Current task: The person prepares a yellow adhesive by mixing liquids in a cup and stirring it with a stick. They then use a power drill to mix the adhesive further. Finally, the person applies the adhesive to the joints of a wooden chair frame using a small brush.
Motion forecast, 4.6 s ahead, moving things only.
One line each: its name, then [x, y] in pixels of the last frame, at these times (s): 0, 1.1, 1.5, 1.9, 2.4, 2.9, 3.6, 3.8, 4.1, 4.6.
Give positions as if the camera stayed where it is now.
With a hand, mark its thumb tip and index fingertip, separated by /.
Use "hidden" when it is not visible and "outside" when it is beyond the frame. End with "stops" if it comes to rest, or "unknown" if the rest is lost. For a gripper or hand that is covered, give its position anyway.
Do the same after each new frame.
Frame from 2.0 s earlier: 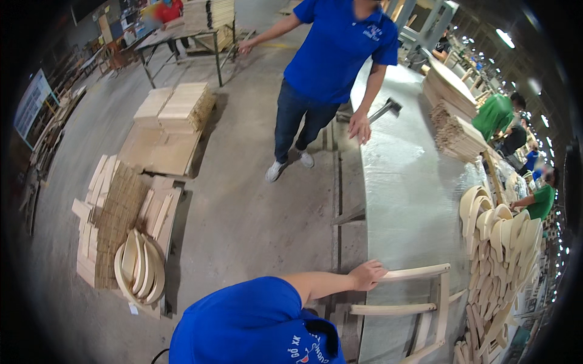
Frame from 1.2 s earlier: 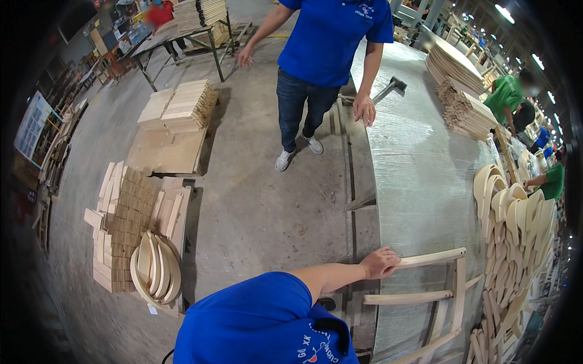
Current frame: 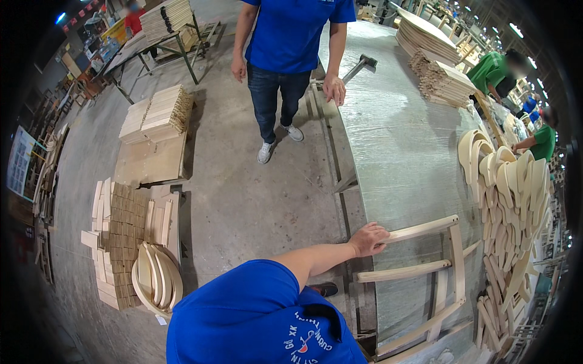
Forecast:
left hand: [384, 245]/[389, 234] [384, 245]/[389, 235] [387, 246]/[393, 237] [381, 244]/[390, 232] [377, 242]/[386, 227] [364, 251]/[377, 235] [375, 266]/[387, 252] [367, 261]/[378, 247] [404, 290]/[413, 285] outside/[442, 363]
right hand: outside [365, 358]/[374, 363] [373, 355]/[380, 360] [377, 358]/[381, 362] [369, 356]/[382, 360] outside outside outside outside outside

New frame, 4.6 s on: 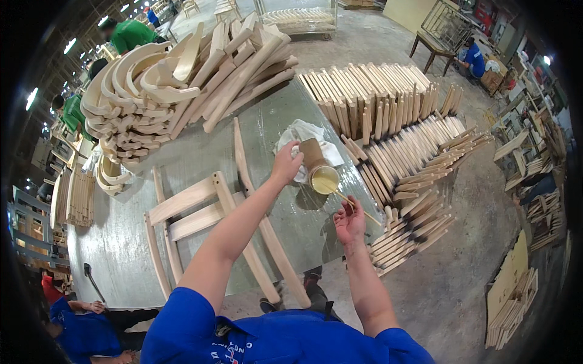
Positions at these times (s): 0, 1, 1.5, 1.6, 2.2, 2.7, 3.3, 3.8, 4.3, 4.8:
cup of yellow glue with brown tab: [323, 179] [200, 264] [156, 310] [155, 311] [141, 293] [136, 285] [132, 265] [137, 247] [151, 259] [157, 275]
thin wooden glue stick: [357, 207] [272, 249] [147, 270] [142, 269] [144, 268] [142, 238] [160, 225] [167, 219] [146, 190] [144, 195]
left hand: [298, 154]/[295, 143] [193, 252]/[207, 246] [151, 301]/[161, 293] [148, 301]/[159, 293] [136, 286]/[143, 275] [132, 283]/[136, 270] [129, 265]/[134, 252] [134, 248]/[138, 235] [146, 257]/[153, 247] [152, 272]/[157, 264]
right hand: [358, 201]/[348, 198] [258, 266]/[256, 262] [131, 305]/[132, 301] [127, 302]/[128, 298] [126, 303]/[128, 298] [121, 264]/[127, 264] [140, 235]/[141, 236] [154, 220]/[155, 225] [130, 208]/[133, 206] [132, 213]/[134, 211]

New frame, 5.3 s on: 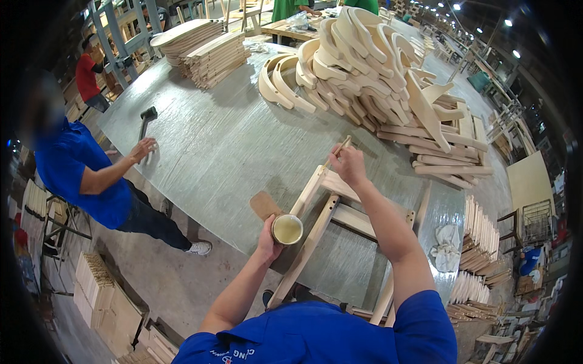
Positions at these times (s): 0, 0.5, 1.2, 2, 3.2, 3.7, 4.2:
cup of yellow glue with brown tab: [287, 229] [286, 232] [285, 232] [280, 232] [292, 223] [321, 217] [304, 252]
thin wooden glue stick: [338, 150] [330, 155] [328, 159] [352, 166] [341, 224] [347, 225] [360, 198]
left hand: [272, 215]/[287, 216] [271, 217]/[286, 217] [271, 217]/[285, 216] [267, 218]/[282, 217] [273, 213]/[291, 210] [304, 206]/[321, 204] [294, 237]/[310, 239]
right hand: [331, 156]/[333, 155] [324, 158]/[327, 157] [322, 164]/[324, 164] [348, 163]/[347, 166] [343, 221]/[342, 222] [364, 223]/[361, 230] [357, 200]/[358, 201]

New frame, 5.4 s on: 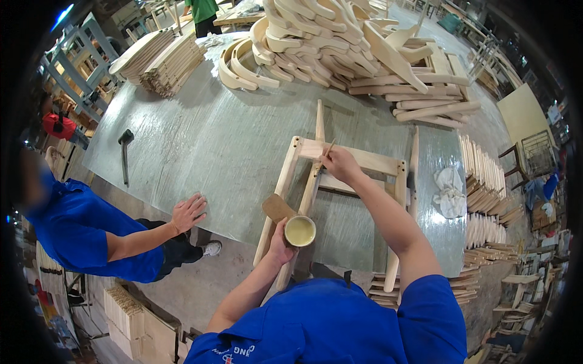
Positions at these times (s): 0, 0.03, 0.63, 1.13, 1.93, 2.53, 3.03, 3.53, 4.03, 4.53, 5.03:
cup of yellow glue with brown tab: [299, 231] [299, 231] [299, 231] [298, 231] [294, 229] [297, 205] [342, 195] [384, 176] [350, 240] [346, 256] [348, 257]
thin wooden glue stick: [326, 155] [327, 153] [329, 161] [349, 171] [347, 181] [347, 199] [403, 204] [427, 183] [422, 150] [420, 149] [413, 148]
left hand: [284, 219]/[301, 219] [285, 219]/[301, 219] [284, 218]/[300, 218] [283, 218]/[301, 217] [281, 218]/[298, 217] [277, 196]/[294, 191] [324, 186]/[343, 182] [371, 167]/[384, 166] [341, 228]/[355, 228] [336, 244]/[351, 244] [337, 244]/[351, 245]
right hand: [323, 156]/[326, 157] [324, 156]/[327, 157] [325, 168]/[326, 166] [348, 167]/[349, 169] [345, 178]/[346, 177] [335, 200]/[339, 202] [403, 203]/[404, 201] [430, 179]/[428, 182] [419, 154]/[422, 155] [417, 153]/[420, 153] [409, 150]/[411, 149]

